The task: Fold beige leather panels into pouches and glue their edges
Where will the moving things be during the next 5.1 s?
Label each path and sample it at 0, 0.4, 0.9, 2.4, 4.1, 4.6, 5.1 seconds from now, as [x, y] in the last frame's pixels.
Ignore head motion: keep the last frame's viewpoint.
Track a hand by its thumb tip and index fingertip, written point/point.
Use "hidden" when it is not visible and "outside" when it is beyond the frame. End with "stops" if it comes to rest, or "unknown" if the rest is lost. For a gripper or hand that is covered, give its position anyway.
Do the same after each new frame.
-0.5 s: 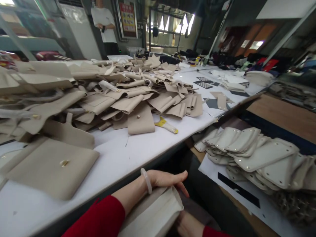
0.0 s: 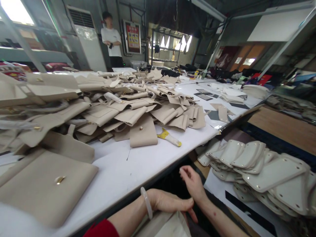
beige leather pouch: [164, 226] outside outside outside outside outside outside
yellow curved scraper tool: [168, 138] [168, 138] outside outside [169, 195] [173, 200] [193, 199]
left hand: [194, 202]/[198, 231] outside/[196, 228] outside/[195, 228] outside/[193, 207] [175, 213]/outside [176, 212]/[172, 230] [175, 213]/[167, 234]
right hand: [180, 168]/[176, 171] [168, 143]/[166, 140] outside outside [160, 198]/[158, 206] [172, 214]/[168, 219] unknown

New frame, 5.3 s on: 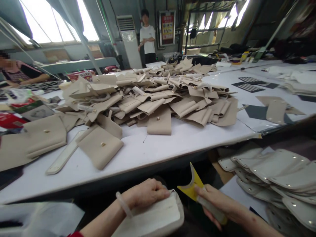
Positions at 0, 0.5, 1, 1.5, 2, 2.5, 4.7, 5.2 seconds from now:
beige leather pouch: [152, 216] [149, 217] [147, 216] [146, 216] [143, 221] [143, 220] hidden hidden
yellow curved scraper tool: [200, 192] [184, 190] [183, 189] [183, 190] [182, 200] [194, 196] [102, 204] [105, 207]
left hand: [170, 193]/[160, 205] [170, 197]/[165, 168] [170, 195]/[175, 186] [170, 193]/[171, 193] [171, 194]/[168, 198] [166, 191]/[168, 193] unknown
right hand: [192, 188]/[197, 207] [174, 176]/[185, 181] [171, 177]/[182, 179] [170, 177]/[181, 181] [170, 182]/[179, 189] [183, 181]/[192, 202] [74, 228]/[96, 207] [78, 225]/[100, 208]

